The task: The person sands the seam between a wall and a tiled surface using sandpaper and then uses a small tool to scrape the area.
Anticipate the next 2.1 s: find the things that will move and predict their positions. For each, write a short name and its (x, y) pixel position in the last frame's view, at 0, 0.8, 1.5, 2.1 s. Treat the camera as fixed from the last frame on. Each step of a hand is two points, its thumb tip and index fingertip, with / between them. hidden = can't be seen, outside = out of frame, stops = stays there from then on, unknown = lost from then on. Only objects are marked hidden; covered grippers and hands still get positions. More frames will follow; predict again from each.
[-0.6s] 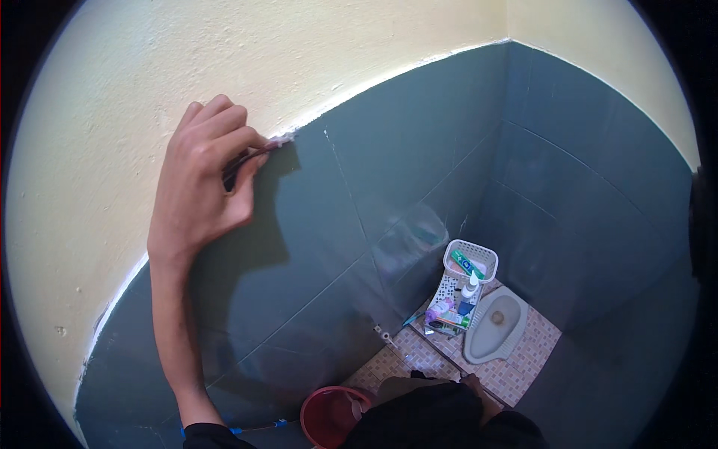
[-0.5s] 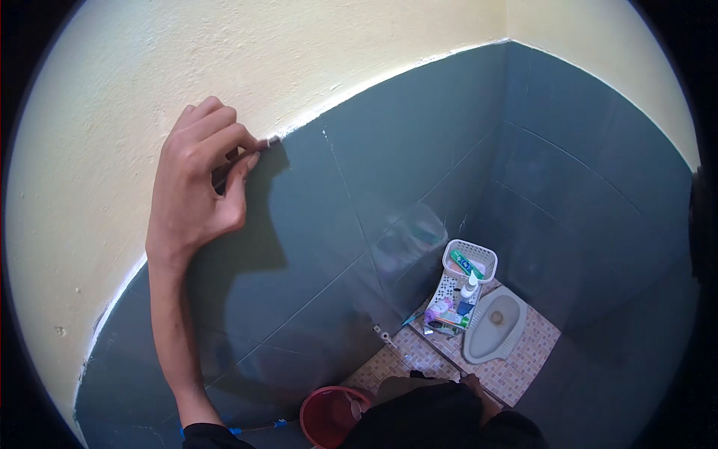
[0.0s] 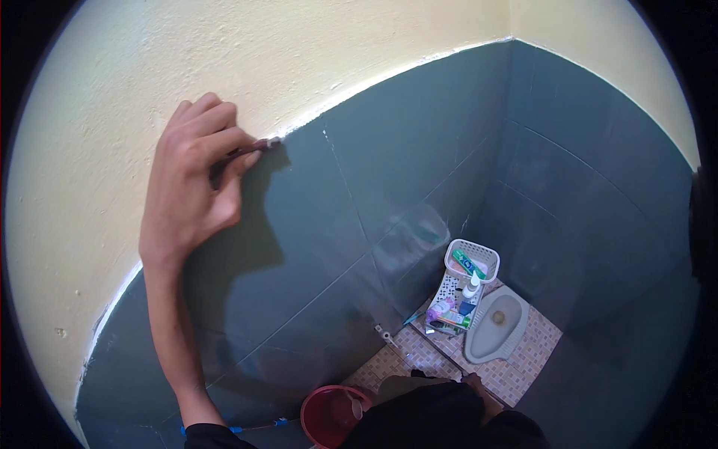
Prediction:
folded dark brown sandpaper: (240, 154) (234, 124) (159, 114) (170, 168)
dusty reddish-brown sandpaper piece: hidden hidden (419, 210) (330, 121)
left hand: (246, 154)/(254, 144) (230, 140)/(243, 118) (151, 134)/(153, 103) (166, 182)/(159, 163)
right hand: (460, 379)/(465, 381) (462, 380)/(468, 380) (415, 217)/(405, 193) (319, 131)/(315, 104)

